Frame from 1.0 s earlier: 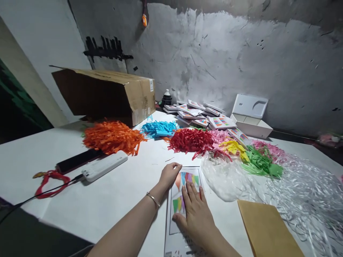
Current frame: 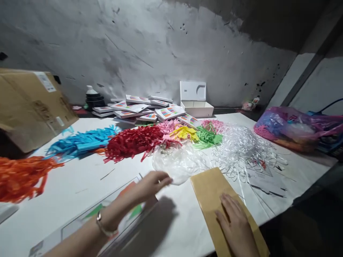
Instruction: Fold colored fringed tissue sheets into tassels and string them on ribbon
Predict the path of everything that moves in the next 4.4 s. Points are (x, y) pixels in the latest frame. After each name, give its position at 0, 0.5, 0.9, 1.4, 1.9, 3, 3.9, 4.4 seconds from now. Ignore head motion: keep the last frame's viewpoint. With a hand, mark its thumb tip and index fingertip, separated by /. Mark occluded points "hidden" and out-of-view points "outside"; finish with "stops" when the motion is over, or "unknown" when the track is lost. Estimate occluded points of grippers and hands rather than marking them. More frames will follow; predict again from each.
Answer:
tassel garland package with colorful print: (96, 223) (96, 223) (96, 223) (96, 223) (96, 223) (96, 223) (102, 233) (109, 239)
gold foil sheet: (225, 211) (219, 205) (215, 208) (211, 207) (202, 214) (200, 217) (213, 196) (202, 204)
left hand: (175, 185)/(172, 190) (207, 209)/(207, 191) (203, 215)/(200, 191) (203, 205)/(204, 199) (195, 210)/(204, 209) (190, 209)/(201, 214) (146, 184)/(143, 174) (131, 196)/(131, 187)
right hand: (215, 211)/(216, 197) (217, 224)/(215, 211) (226, 208)/(231, 192) (228, 210)/(240, 193) (215, 214)/(212, 202) (211, 213)/(208, 215) (221, 174)/(228, 161) (181, 213)/(186, 187)

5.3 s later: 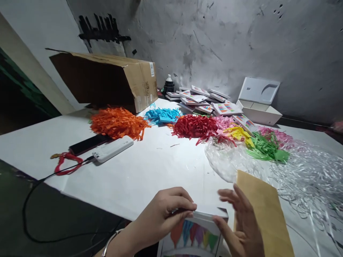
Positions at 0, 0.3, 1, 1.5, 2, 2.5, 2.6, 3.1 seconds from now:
tassel garland package with colorful print: (192, 234) (195, 234) (196, 234) (198, 234) (200, 235) stops
left hand: (194, 211)/(200, 214) (199, 204)/(204, 207) (200, 207)/(206, 209) (201, 206)/(207, 208) (202, 207)/(207, 209) (204, 204)/(208, 207) stops
right hand: (222, 214)/(234, 190) (218, 214)/(220, 222) (213, 208)/(213, 215) (215, 210)/(212, 216) (219, 225)/(213, 228) (221, 220)/(221, 226) (219, 215)/(218, 220) (216, 208)/(216, 214)

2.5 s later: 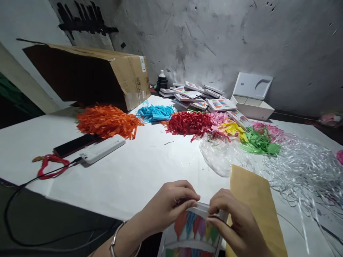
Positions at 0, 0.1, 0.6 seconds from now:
right hand: (214, 215)/(213, 222) (212, 210)/(211, 215) (210, 204)/(209, 209)

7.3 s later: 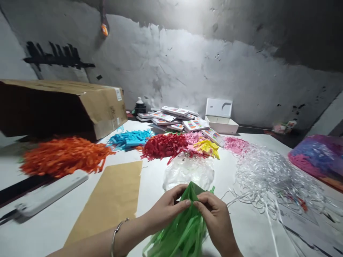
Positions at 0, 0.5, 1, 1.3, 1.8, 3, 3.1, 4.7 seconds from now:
stack of green fringed tissue: (185, 221) (182, 217) (184, 209) (180, 212) (181, 221) (181, 222) (181, 222) (184, 217)
clear plastic bag: (189, 173) (181, 176) (186, 179) (183, 174) (188, 172) stops
left hand: (194, 202)/(196, 192) (172, 195)/(176, 201) (167, 194)/(174, 200) (166, 194)/(171, 193) (170, 206)/(179, 197) (169, 208)/(179, 197) (169, 209)/(179, 198) (170, 214)/(173, 218)
right hand: (194, 201)/(194, 208) (186, 161)/(185, 159) (184, 162)/(186, 158) (185, 159)/(187, 158) (176, 201)/(172, 204) (172, 211)/(169, 203) (173, 209)/(169, 205) (209, 203)/(210, 188)

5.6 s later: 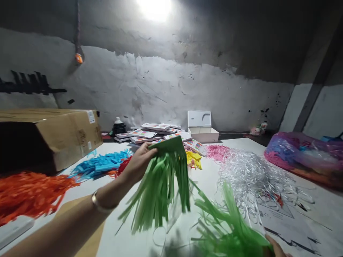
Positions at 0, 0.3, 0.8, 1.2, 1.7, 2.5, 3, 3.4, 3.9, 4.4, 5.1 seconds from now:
stack of green fringed tissue: (163, 175) (198, 148) (205, 166) stops
single green fringed tissue sheet: hidden hidden (206, 234) (185, 246) outside outside (154, 252) (213, 238) outside outside outside
left hand: (160, 149)/(158, 149) (201, 144)/(199, 142) (204, 222)/(217, 221) (183, 243)/(187, 200) (167, 216)/(173, 201) (150, 215)/(156, 196) outside outside outside outside outside

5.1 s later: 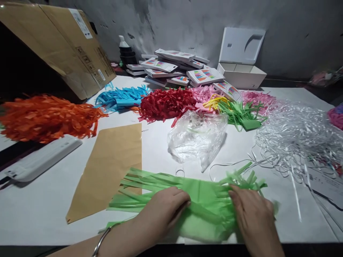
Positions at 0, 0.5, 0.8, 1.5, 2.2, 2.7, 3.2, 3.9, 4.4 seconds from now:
single green fringed tissue sheet: (201, 206) (198, 203) (196, 197) (195, 204) (191, 205) (194, 207) (191, 207) (194, 208) (196, 206)
left hand: (187, 203)/(186, 211) (184, 197)/(184, 207) (183, 187)/(178, 196) (191, 199)/(193, 198) (187, 204)/(192, 207) (182, 193)/(178, 201) (185, 193)/(181, 187) (184, 198)/(186, 205) (177, 192)/(178, 194)
right hand: (232, 195)/(232, 187) (215, 202)/(210, 204) (213, 188)/(217, 198) (204, 202)/(198, 201) (206, 215)/(192, 204) (213, 201)/(210, 207) (204, 206)/(195, 202) (209, 211)/(200, 207) (211, 192)/(213, 200)

